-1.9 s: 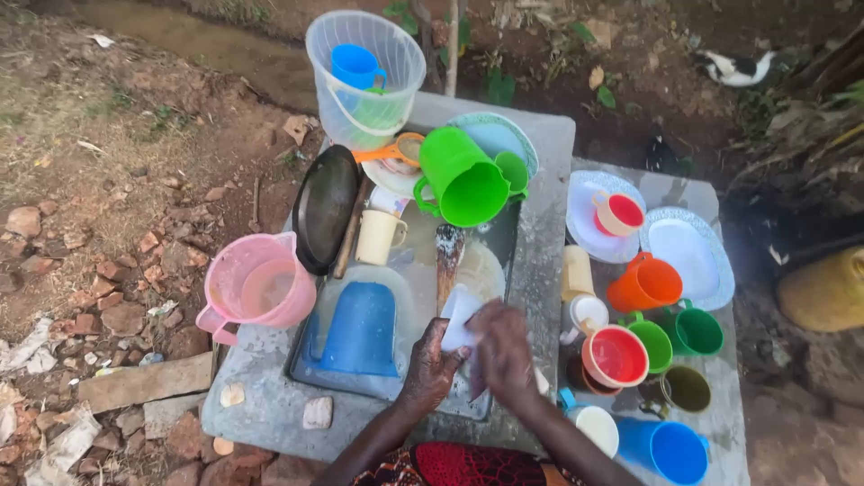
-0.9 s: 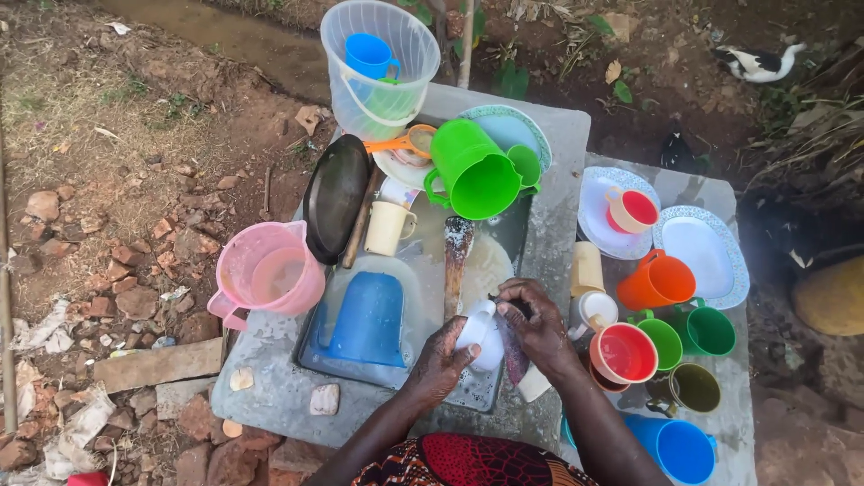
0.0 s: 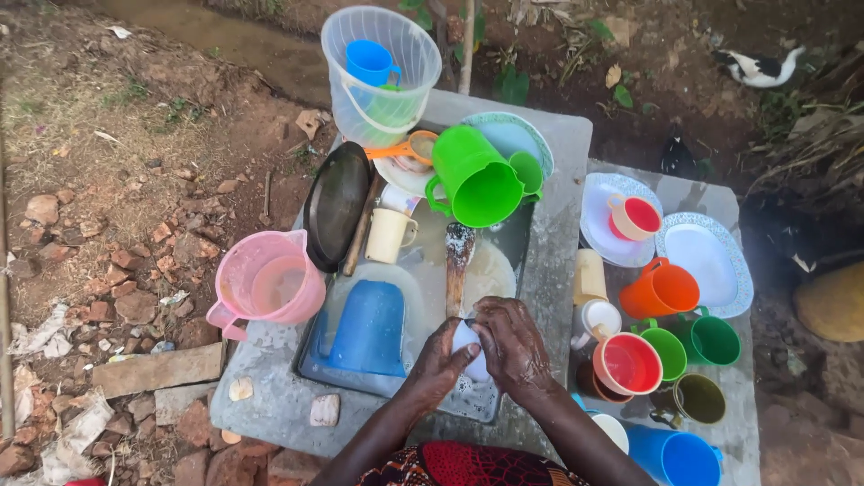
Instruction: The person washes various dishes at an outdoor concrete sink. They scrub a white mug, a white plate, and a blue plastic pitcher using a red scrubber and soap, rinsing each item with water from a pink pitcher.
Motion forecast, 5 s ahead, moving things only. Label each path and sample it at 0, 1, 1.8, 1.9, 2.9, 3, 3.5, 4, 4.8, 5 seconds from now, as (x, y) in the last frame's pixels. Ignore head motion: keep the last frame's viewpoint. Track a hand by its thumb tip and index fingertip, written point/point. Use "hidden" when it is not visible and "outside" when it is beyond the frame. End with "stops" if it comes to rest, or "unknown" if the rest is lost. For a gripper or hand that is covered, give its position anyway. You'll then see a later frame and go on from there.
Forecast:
white plastic mug: (470, 351) (475, 373) (448, 339) (447, 338) (447, 348) (447, 346) (446, 331) (435, 345) (455, 336) (460, 337)
red scrubber cloth: (475, 325) (484, 313) (486, 369) (494, 373) (484, 375) (486, 376) (494, 356) (448, 346) hidden hidden
left hand: (475, 344)/(458, 315) (470, 344)/(475, 334) (463, 361)/(478, 355) (466, 363)/(476, 364) (434, 314)/(446, 320) (433, 309)/(451, 314) (434, 315)/(441, 297) (420, 317)/(435, 310) (454, 323)/(453, 312) (453, 327)/(462, 317)
right hand: (480, 327)/(477, 318) (475, 324)/(465, 293) (473, 317)/(483, 319) (472, 314)/(479, 313) (483, 336)/(473, 319) (477, 348)/(478, 327) (478, 336)/(498, 309) (434, 388)/(454, 318) (440, 369)/(446, 326) (440, 364)/(442, 330)

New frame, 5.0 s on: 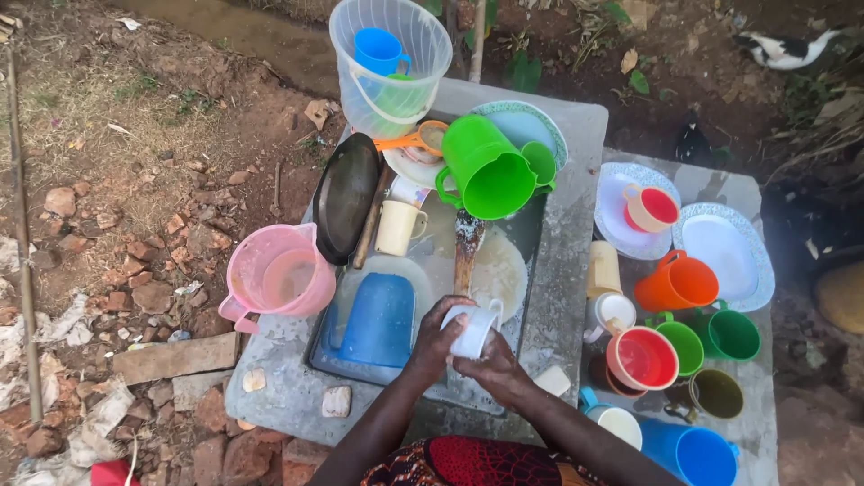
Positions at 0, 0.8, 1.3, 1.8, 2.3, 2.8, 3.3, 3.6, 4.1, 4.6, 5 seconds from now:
white plastic mug: (471, 329) (469, 330) (472, 325) (474, 361) (468, 368) (457, 364) (453, 358) (450, 374) (432, 360) (440, 372) (440, 374)
red scrubber cloth: hidden (475, 340) (488, 341) (476, 371) (466, 399) (464, 384) (463, 369) (465, 380) (501, 355) hidden hidden
left hand: (464, 320)/(473, 310) (451, 313)/(458, 306) (460, 330)/(461, 296) (459, 334)/(466, 321) (466, 338)/(468, 336) (453, 328)/(458, 334) (441, 331)/(453, 323) (434, 343)/(449, 328) (404, 327)/(438, 316) (445, 358)/(452, 335) (443, 351)/(453, 336)
right hand: (451, 357)/(452, 322) (451, 359)/(466, 316) (462, 345)/(458, 327) (423, 399)/(446, 361) (460, 385)/(463, 354) (455, 402)/(451, 363) (427, 382)/(456, 346) (443, 398)/(434, 384) (490, 368)/(520, 350) (434, 394)/(439, 388) (431, 379)/(440, 381)

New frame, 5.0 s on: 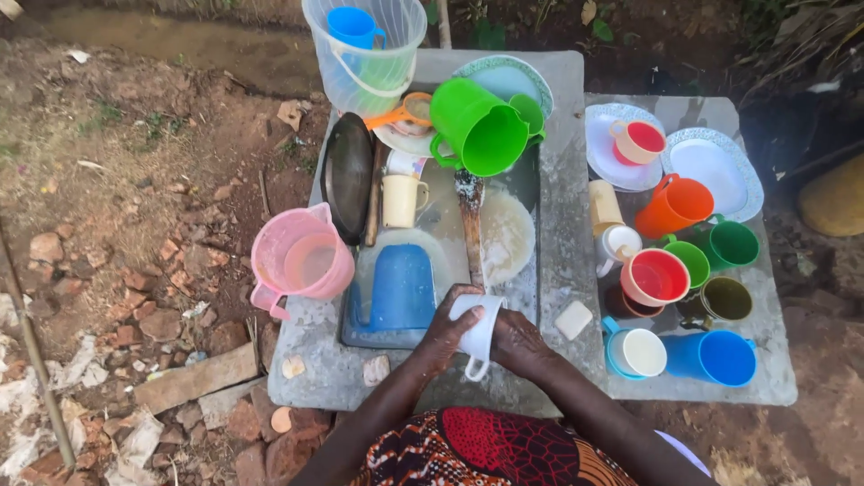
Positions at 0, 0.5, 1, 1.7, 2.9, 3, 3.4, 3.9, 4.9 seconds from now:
white plastic mug: (475, 325) (467, 316) (464, 306) (466, 306) (477, 305) (484, 295) (480, 295) (512, 301) (471, 313)
red scrubber cloth: hidden hidden hidden hidden hidden hidden (479, 329) (522, 339) (487, 259)
left hand: (476, 303)/(480, 289) (457, 283)/(475, 279) (460, 278)/(469, 269) (461, 279)/(470, 271) (473, 286)/(474, 271) (477, 287)/(474, 267) (472, 278)/(467, 261) (472, 283)/(494, 290) (472, 300)/(459, 296)
right hand: (467, 333)/(474, 335) (450, 324)/(456, 328) (460, 307)/(465, 301) (467, 313)/(474, 316) (471, 334)/(472, 323) (468, 319)/(473, 325) (468, 333)/(476, 312) (521, 320)/(518, 319) (492, 247)/(494, 233)

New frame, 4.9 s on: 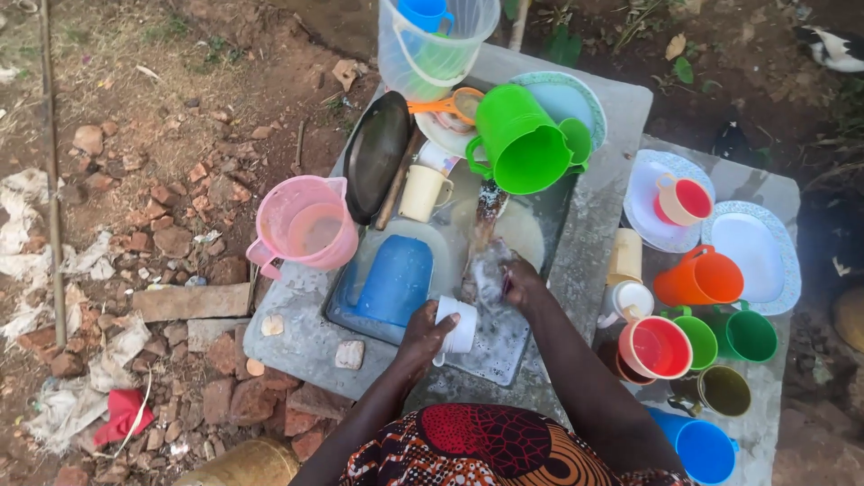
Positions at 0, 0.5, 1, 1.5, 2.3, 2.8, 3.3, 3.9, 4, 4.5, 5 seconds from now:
white plastic mug: (455, 327) (496, 303) (508, 345) (669, 218) (674, 227) stops
red scrubber cloth: (490, 275) (520, 287) (542, 328) hidden hidden hidden hidden (495, 345) (499, 346) (460, 299) (472, 300)
white plate: (506, 238) (506, 238) (506, 238) (506, 238) (506, 238) (506, 238) (494, 263) (480, 315) (485, 318) (479, 318) (460, 320)
left hand: (460, 314)/(449, 305) (489, 311)/(482, 287) (494, 337)/(499, 326) (466, 354)/(462, 339) (437, 335)/(433, 339) (474, 372)/(471, 361) (466, 377)/(465, 367) (452, 314)/(472, 321) (455, 316)/(475, 312) (450, 313)/(436, 299) (429, 309)/(420, 289)
right hand: (499, 265)/(505, 251) (498, 297)/(496, 268) (519, 333)/(514, 302) (653, 241)/(664, 224) (583, 284)/(595, 263) (502, 301)/(501, 270) (503, 308)/(494, 297) (518, 350)/(503, 330) (517, 358)/(497, 333) (473, 323)/(468, 304) (473, 311)/(478, 299)

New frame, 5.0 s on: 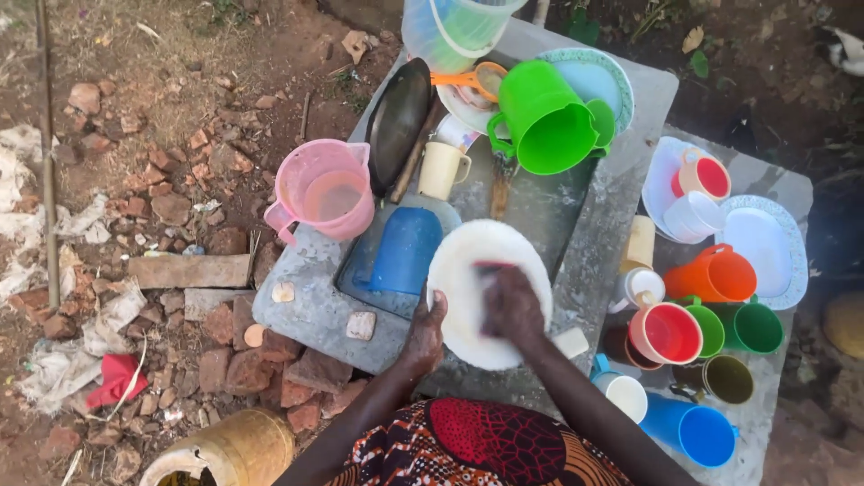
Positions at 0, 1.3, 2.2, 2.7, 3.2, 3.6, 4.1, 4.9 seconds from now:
red scrubber cloth: (487, 279) (492, 258) (512, 245) (480, 253) (466, 249) (501, 216) (513, 229) (496, 221)
white plate: (489, 294) (486, 287) (481, 279) (512, 289) (517, 298) (518, 297) (507, 289) (508, 282)
left hand: (450, 284)/(438, 265) (461, 309)/(440, 273) (444, 261)/(422, 254) (471, 307)/(465, 266) (485, 318)/(461, 258) (475, 320)/(464, 261) (466, 321)/(474, 264) (479, 307)/(460, 264)
right hand: (488, 290)/(493, 278) (490, 277)/(489, 267) (498, 266)/(493, 260) (478, 256)/(478, 240) (478, 247)/(473, 239) (494, 232)/(490, 220) (525, 205)/(505, 221) (497, 200)/(488, 205)

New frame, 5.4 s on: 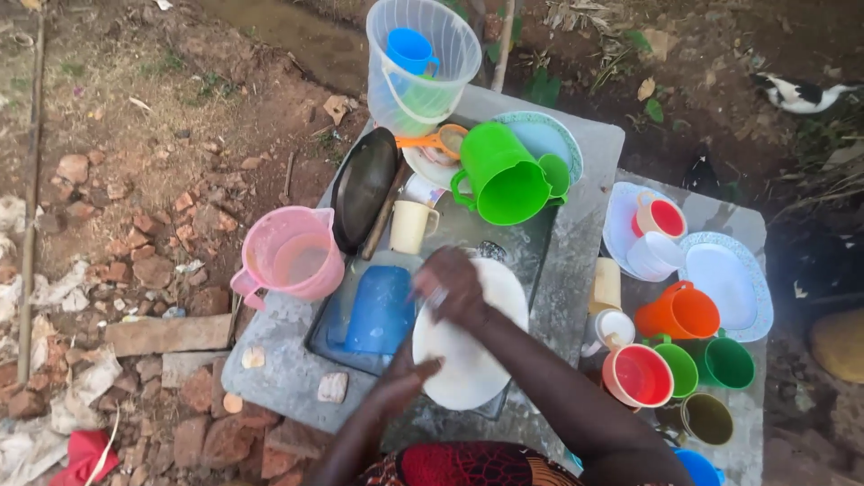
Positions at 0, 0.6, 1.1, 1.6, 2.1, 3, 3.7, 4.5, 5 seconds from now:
red scrubber cloth: (427, 288) (452, 249) (446, 268) (411, 318) (462, 293) (424, 305) (454, 333) (478, 293) (450, 271)
white plate: (470, 333) (470, 326) (468, 334) (486, 324) (440, 306) (459, 309) (436, 300) (407, 309) (448, 304)
left hand: (445, 355)/(437, 330) (445, 363)/(424, 342) (446, 354)/(432, 333) (447, 353)/(418, 325) (415, 335)/(402, 314) (413, 321)/(401, 313) (378, 294)/(389, 283) (386, 306)/(379, 292) (434, 311)/(429, 291)
right hand: (421, 306)/(427, 279) (458, 245)/(443, 246) (436, 257)/(440, 255) (411, 298)/(405, 309) (464, 302)/(460, 286) (431, 336)/(427, 317) (463, 362)/(455, 343) (479, 283)/(489, 283) (449, 293)/(451, 266)

